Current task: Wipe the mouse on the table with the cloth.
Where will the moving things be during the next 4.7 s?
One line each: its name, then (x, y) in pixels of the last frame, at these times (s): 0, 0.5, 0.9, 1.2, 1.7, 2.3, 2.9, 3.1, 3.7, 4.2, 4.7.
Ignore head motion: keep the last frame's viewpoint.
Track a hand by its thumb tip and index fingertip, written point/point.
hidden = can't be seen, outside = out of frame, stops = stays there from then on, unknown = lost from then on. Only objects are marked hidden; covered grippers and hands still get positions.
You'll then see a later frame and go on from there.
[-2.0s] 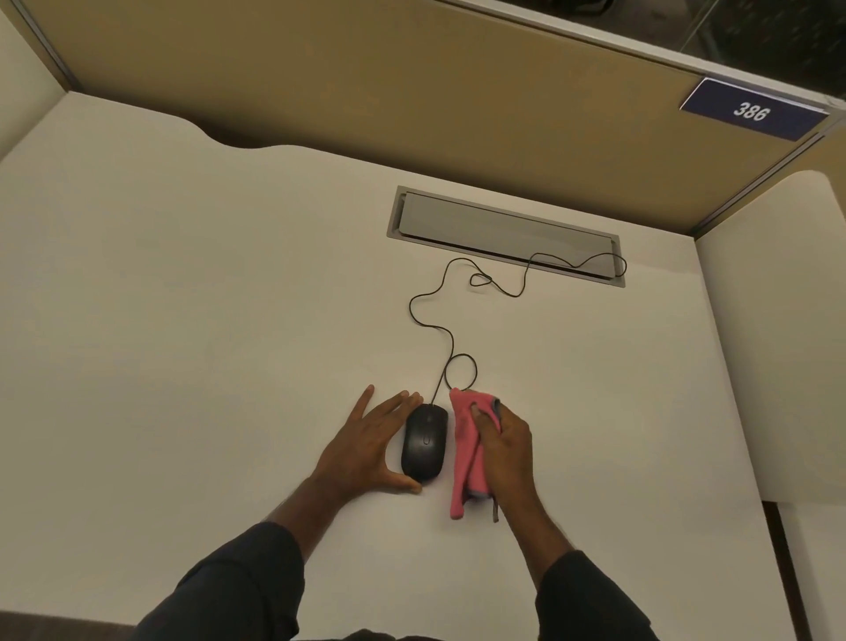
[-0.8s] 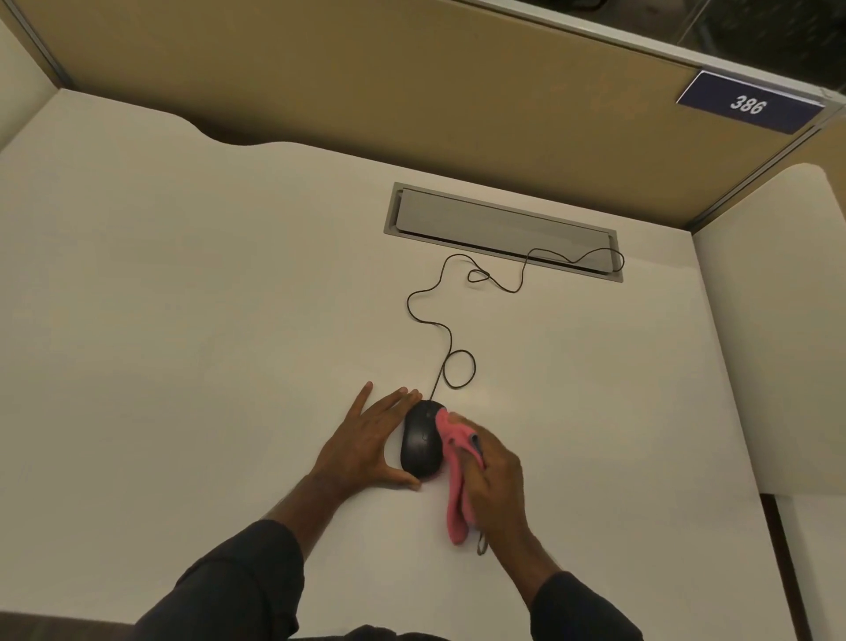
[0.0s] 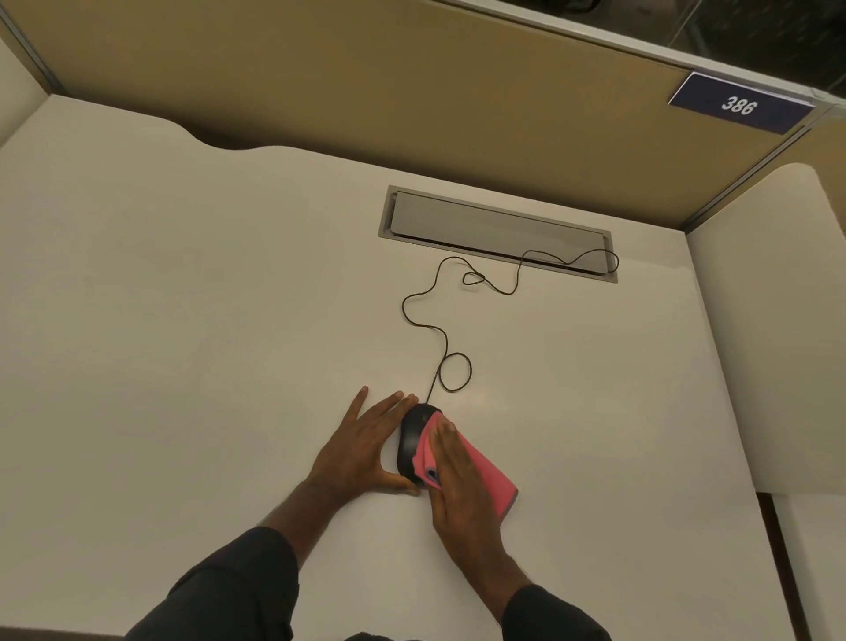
pink cloth with grey trim: (465, 473) (467, 480) (472, 444) (470, 461) (465, 472) (461, 445) (463, 470) (460, 461) (456, 446) (454, 452) (450, 464)
right hand: (426, 484)/(442, 434) (435, 494)/(441, 446) (438, 441)/(442, 400) (436, 465)/(444, 420) (418, 476)/(434, 432) (423, 429)/(444, 397) (427, 465)/(434, 430) (426, 441)/(439, 407) (402, 438)/(419, 401) (407, 501)/(414, 433) (424, 508)/(403, 447)

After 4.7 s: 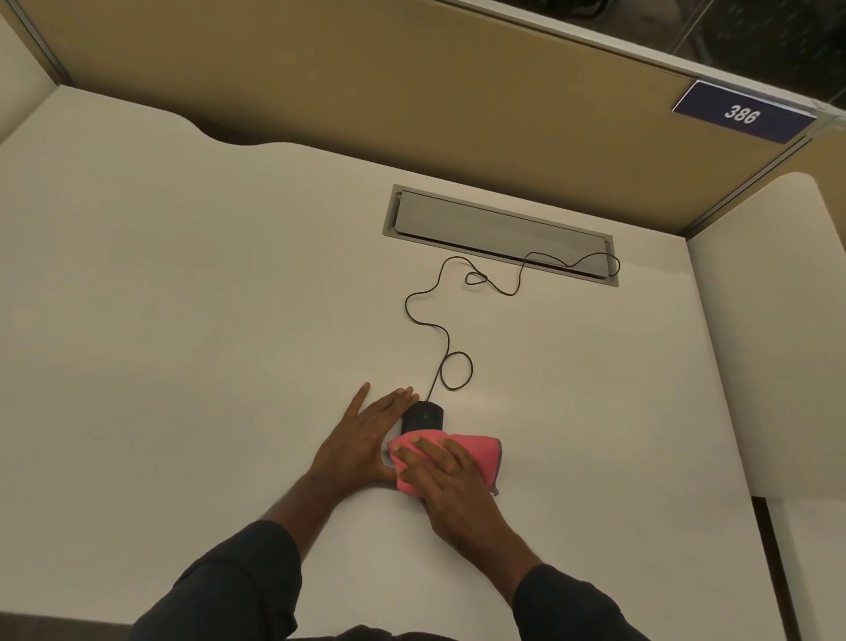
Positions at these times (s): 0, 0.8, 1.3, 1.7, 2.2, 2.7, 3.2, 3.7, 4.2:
pink cloth with grey trim: (449, 461) (456, 489) (465, 502) (487, 508) (463, 484) (462, 449) (450, 448) (444, 460) (460, 494)
right hand: (423, 504)/(403, 443) (424, 539)/(413, 480) (437, 516)/(423, 513) (455, 510)/(460, 480) (421, 479)/(441, 440) (425, 416)/(442, 393) (397, 442)/(417, 403) (405, 502)/(391, 445) (427, 515)/(412, 482)

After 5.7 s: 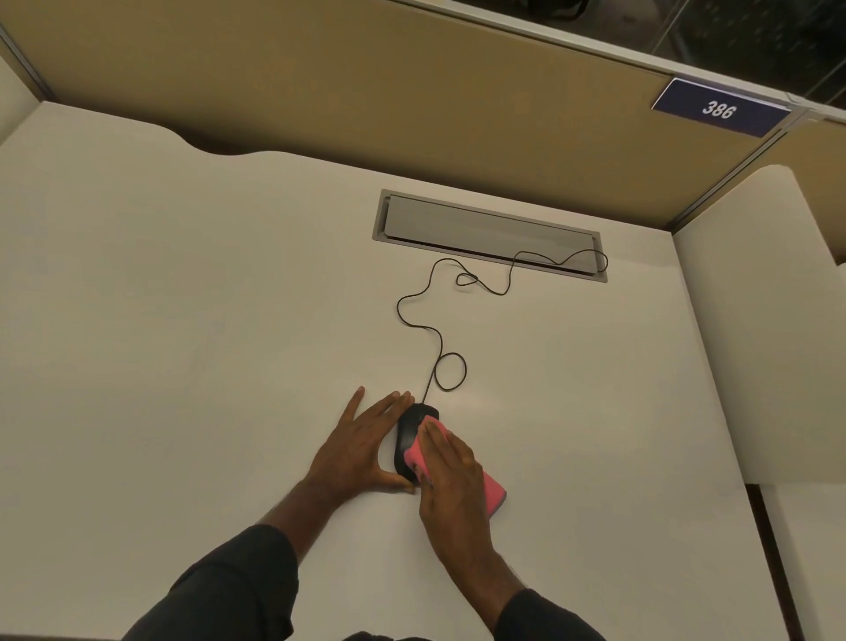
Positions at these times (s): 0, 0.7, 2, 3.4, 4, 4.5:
pink cloth with grey trim: (456, 476) (459, 451) (458, 450) (443, 459) (449, 494) (463, 510)
right hand: (413, 479)/(426, 429) (422, 447)/(431, 405) (422, 422)/(428, 395) (405, 500)/(393, 456) (416, 552)/(401, 502) (422, 531)/(415, 498)

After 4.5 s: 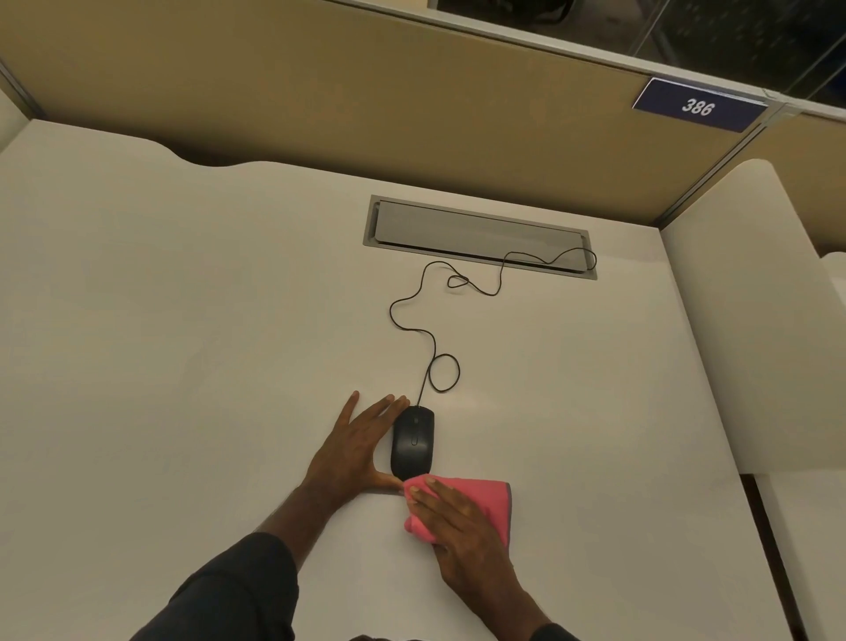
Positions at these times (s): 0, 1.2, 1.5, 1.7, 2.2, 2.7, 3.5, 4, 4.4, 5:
pink cloth with grey trim: (460, 510) (465, 446) (460, 451) (461, 464) (453, 470) (446, 443) (447, 483) (448, 495) (449, 492) (443, 449)
right hand: (420, 532)/(412, 500) (422, 425)/(427, 399) (418, 472)/(419, 428) (424, 471)/(418, 438) (413, 490)/(416, 442) (406, 419)/(409, 395) (411, 499)/(427, 444) (403, 556)/(411, 483) (413, 510)/(423, 458) (394, 440)/(396, 405)

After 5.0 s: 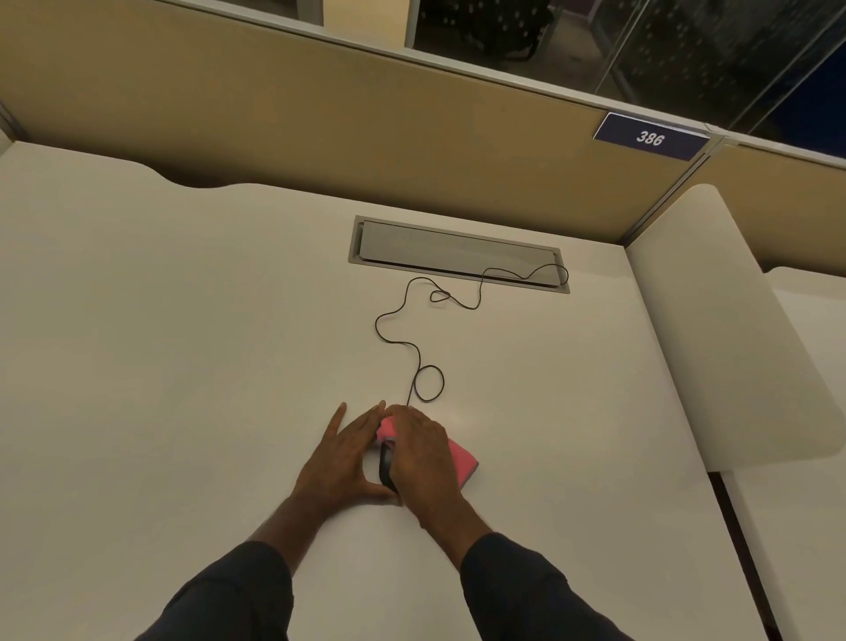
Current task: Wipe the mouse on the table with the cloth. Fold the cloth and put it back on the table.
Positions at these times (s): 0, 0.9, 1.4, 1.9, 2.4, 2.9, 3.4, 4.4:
pink cloth with grey trim: (430, 456) (431, 475) (433, 501) (433, 513) (435, 528) (434, 533) (420, 480) (470, 384)
left hand: (408, 496)/(390, 408) (407, 496)/(392, 413) (404, 488)/(390, 409) (404, 491)/(390, 410) (403, 497)/(390, 412) (393, 506)/(384, 403) (369, 439)/(377, 418) (413, 333)/(427, 339)
right hand: (382, 448)/(384, 414) (394, 492)/(391, 444) (409, 531)/(386, 486) (397, 553)/(388, 482) (401, 552)/(390, 503) (432, 502)/(433, 471) (450, 449)/(440, 426) (528, 363)/(503, 349)

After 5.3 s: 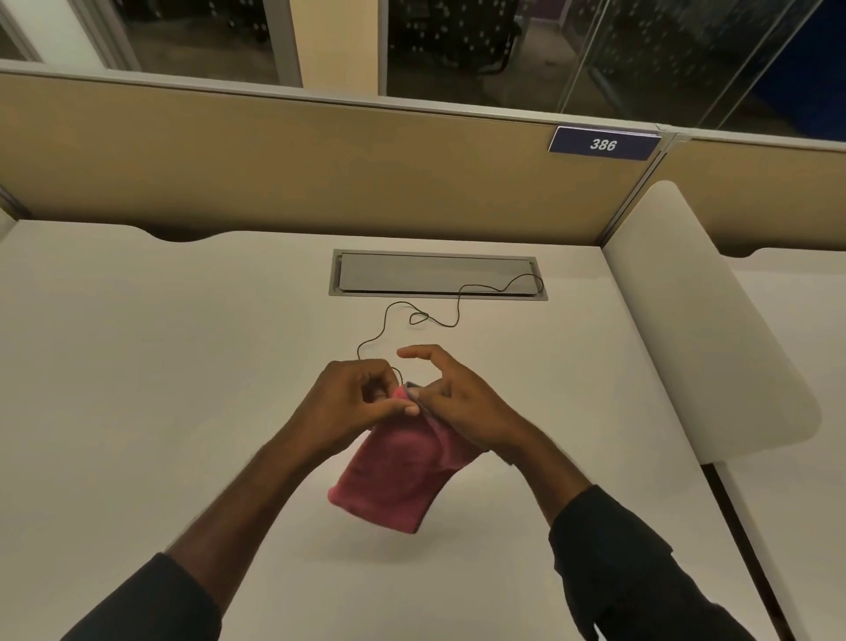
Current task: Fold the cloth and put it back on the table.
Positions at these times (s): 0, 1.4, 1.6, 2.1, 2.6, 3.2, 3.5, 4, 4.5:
pink cloth with grey trim: (403, 463) (383, 429) (381, 437) (403, 428) (419, 434) (437, 455) (446, 460) (462, 443) (520, 359)
left hand: (419, 405)/(400, 398) (309, 407)/(337, 388) (336, 412)/(342, 378) (358, 401)/(355, 371) (384, 410)/(382, 384) (387, 420)/(383, 424) (391, 422)/(387, 433) (433, 437)/(421, 440) (463, 301)/(438, 314)
right hand: (408, 384)/(398, 351) (432, 388)/(432, 372) (429, 390)/(428, 380) (468, 403)/(482, 382) (499, 420)/(492, 393) (505, 407)/(496, 394) (501, 408)/(492, 399) (539, 410)/(532, 399) (609, 267)/(601, 273)

